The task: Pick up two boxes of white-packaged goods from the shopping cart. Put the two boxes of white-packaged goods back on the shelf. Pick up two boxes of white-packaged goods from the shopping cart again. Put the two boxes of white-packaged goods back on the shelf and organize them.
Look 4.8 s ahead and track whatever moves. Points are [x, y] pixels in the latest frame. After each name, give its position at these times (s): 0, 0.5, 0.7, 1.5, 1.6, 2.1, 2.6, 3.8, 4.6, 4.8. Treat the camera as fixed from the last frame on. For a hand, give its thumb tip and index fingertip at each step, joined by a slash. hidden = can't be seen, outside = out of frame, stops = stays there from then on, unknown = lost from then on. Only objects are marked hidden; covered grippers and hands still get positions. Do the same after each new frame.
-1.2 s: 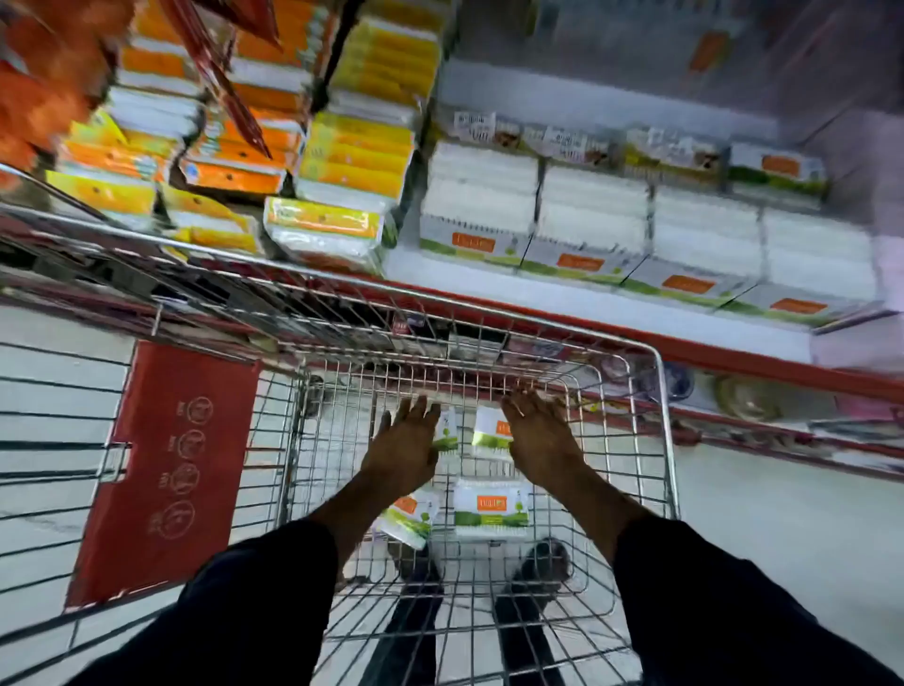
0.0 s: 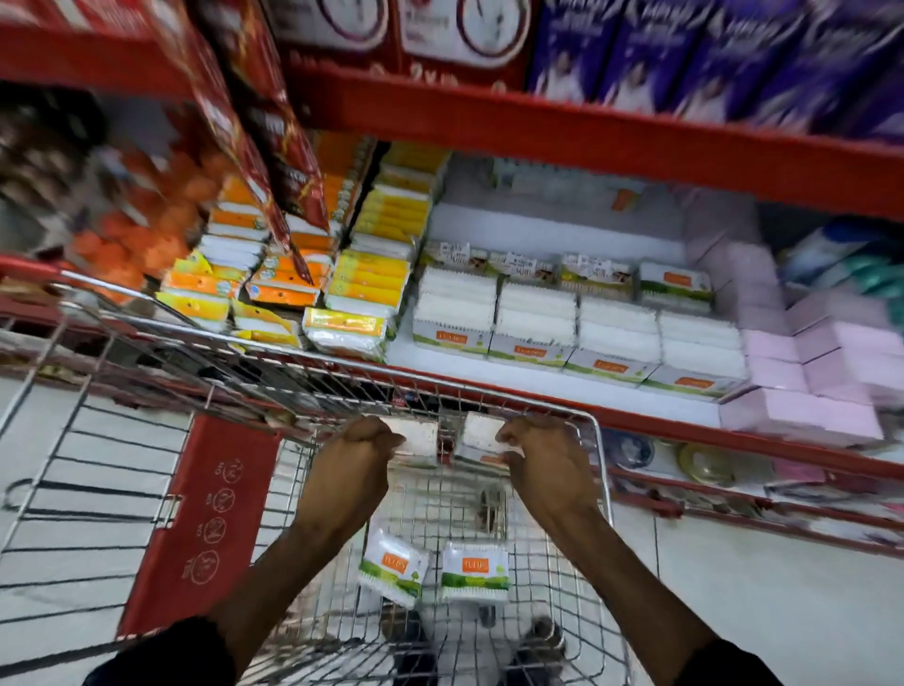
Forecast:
white cotton swab box with orange and green label: [410, 440] [452, 329] [460, 332] [459, 348] [459, 348] [458, 350] [444, 346] stops
white cotton swab box with orange and green label: [486, 441] [547, 343] [541, 345] [521, 358] [521, 358] [521, 359] [533, 361] stops
white cotton swab box with orange and green label: [394, 567] [394, 567] [394, 567] [394, 567] [394, 567] [394, 567] [394, 567] [399, 529] [561, 384] [640, 375]
white cotton swab box with orange and green label: [475, 570] [475, 570] [475, 570] [475, 570] [475, 570] [475, 570] [475, 570] [469, 533] [659, 392] [717, 390]
left hand: [374, 464]/[396, 445] [409, 357]/[437, 332] [423, 349]/[451, 328] [430, 353]/[458, 335] [430, 354]/[458, 336] [437, 369]/[455, 337] [424, 517]/[423, 460] [370, 528]/[395, 514] [502, 405]/[529, 388] [578, 387]/[604, 372]
right hand: [518, 449]/[508, 440] [580, 359]/[559, 335] [578, 359]/[551, 336] [554, 368]/[528, 345] [553, 368]/[527, 345] [542, 378]/[526, 345] [492, 523]/[480, 464] [491, 544]/[486, 541] [702, 413]/[673, 381] [750, 410]/[720, 379]

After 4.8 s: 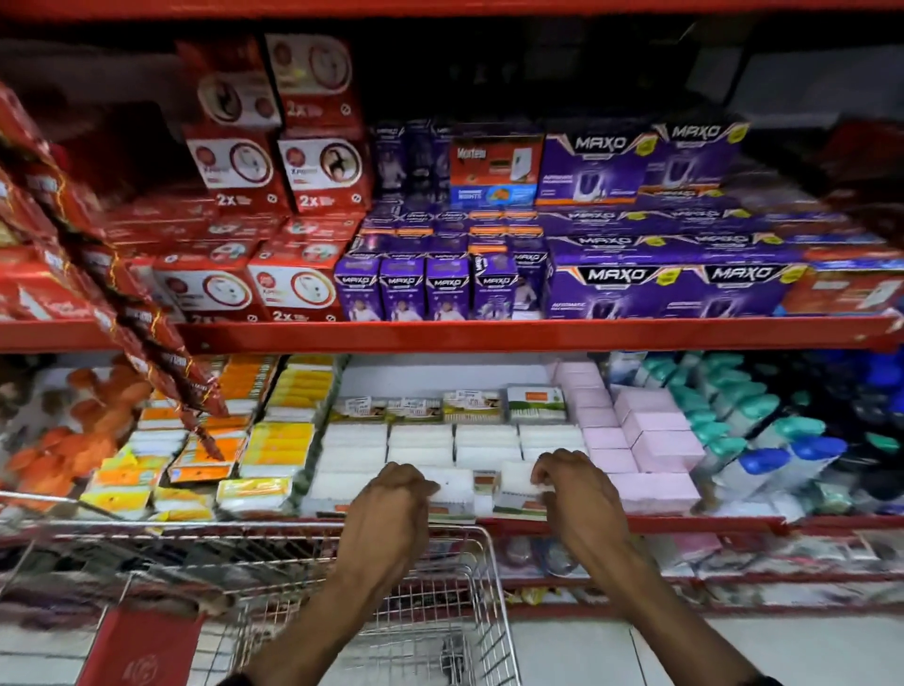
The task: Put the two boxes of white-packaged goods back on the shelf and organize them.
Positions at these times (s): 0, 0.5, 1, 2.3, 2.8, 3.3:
white cotton swab box with orange and green label: [444, 492] [520, 471] [515, 478] [501, 490] [493, 493] [493, 493]
white cotton swab box with orange and green label: [524, 489] [572, 474] [564, 482] [559, 489] stops
left hand: [421, 509]/[440, 492] [489, 478]/[506, 462] [488, 486]/[504, 468] [481, 502]/[503, 475] [483, 507]/[488, 469] [351, 515]/[359, 481]
right hand: [558, 500]/[533, 480] [602, 489]/[576, 469] [594, 494]/[565, 473] [574, 511]/[538, 481] [553, 515]/[528, 472] [430, 521]/[405, 470]

